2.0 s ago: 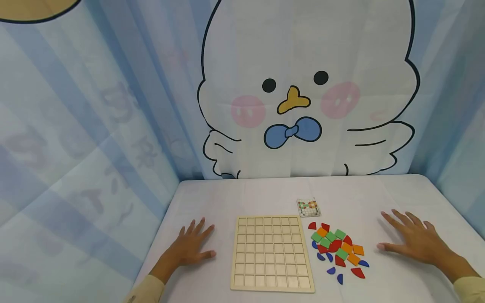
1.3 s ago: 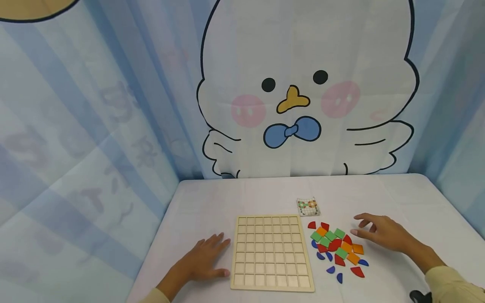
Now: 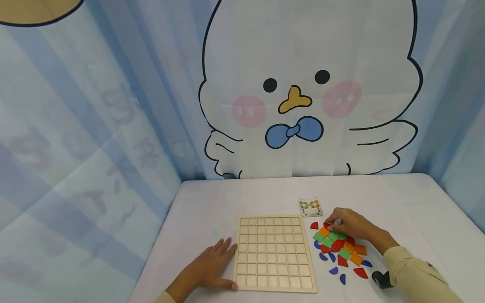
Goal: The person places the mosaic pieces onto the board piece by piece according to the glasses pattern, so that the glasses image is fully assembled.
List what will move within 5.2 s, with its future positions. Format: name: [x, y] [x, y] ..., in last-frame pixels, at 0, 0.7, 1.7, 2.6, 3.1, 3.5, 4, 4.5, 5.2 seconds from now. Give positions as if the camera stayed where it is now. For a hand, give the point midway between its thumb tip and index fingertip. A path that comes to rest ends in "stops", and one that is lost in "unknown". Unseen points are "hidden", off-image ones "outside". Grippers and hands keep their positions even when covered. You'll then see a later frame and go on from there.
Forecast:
red quarter-circle tile: [327, 226] [328, 227] [330, 222] [320, 225] [312, 227] [307, 228] [301, 226] stops
right hand: [326, 227] [325, 227] [325, 225] [313, 228] [309, 228] [305, 228] [299, 228] stops

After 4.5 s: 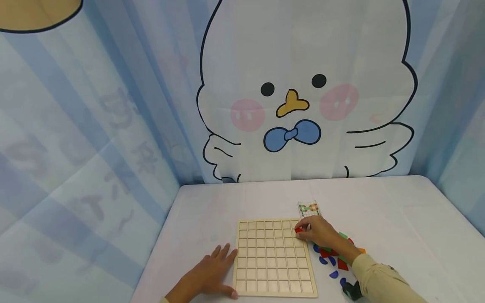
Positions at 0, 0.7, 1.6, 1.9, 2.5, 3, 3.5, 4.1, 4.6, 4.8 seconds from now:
right hand: [296, 231] [296, 231] [295, 231] [295, 232] [296, 228] [315, 220] [320, 233] stops

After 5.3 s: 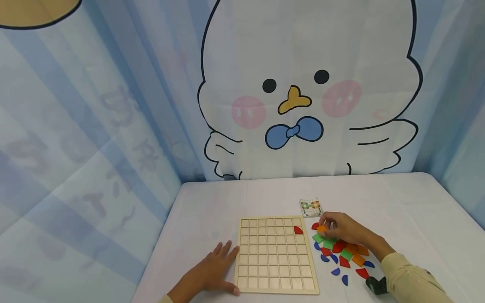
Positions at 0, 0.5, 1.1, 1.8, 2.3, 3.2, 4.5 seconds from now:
orange square tile: [321, 229] [316, 227] [309, 228] [304, 229] [299, 229] [294, 229] [289, 230]
right hand: [319, 230] [314, 227] [308, 227] [304, 228] [300, 229] [294, 228] [291, 229]

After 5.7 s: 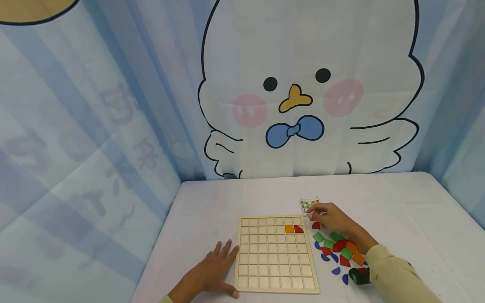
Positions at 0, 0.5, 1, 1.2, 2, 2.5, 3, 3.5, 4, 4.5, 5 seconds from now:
red quarter-circle tile: [316, 226] [316, 226] [316, 225] [316, 225] [311, 226] [309, 223] [304, 225] [298, 227] [293, 227] [288, 228] [284, 229]
right hand: [308, 214] [316, 222] [314, 224] [314, 226] [311, 225] [306, 223] [301, 225] [297, 227] [292, 227] [288, 227] [285, 227]

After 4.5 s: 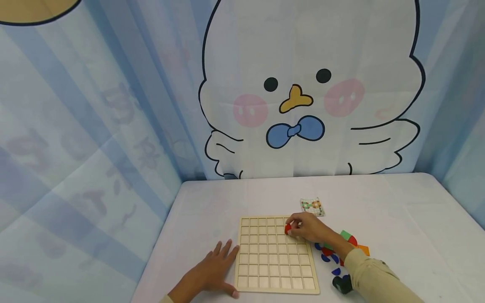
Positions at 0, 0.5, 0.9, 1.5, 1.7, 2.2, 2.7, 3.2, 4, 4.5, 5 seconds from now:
orange square tile: [364, 250] [364, 250] [364, 250] [364, 250] [364, 250] [364, 250] [364, 250] [364, 250] [363, 249] [365, 246] [359, 241]
right hand: [288, 227] [285, 227] [282, 228] [283, 229] [283, 229] [285, 223] [316, 223] [355, 238] [363, 248] [361, 246] [353, 238]

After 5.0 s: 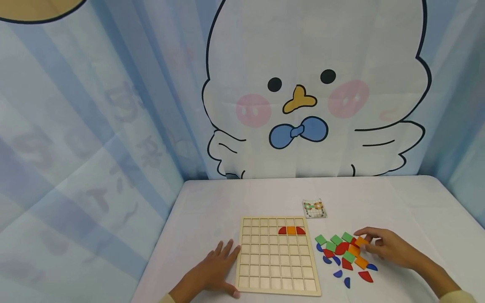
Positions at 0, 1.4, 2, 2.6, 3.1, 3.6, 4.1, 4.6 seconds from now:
orange square tile: [361, 243] [314, 236] [303, 238] [292, 238] [286, 239] stops
right hand: [356, 241] [313, 236] [302, 236] [293, 238] [287, 238] stops

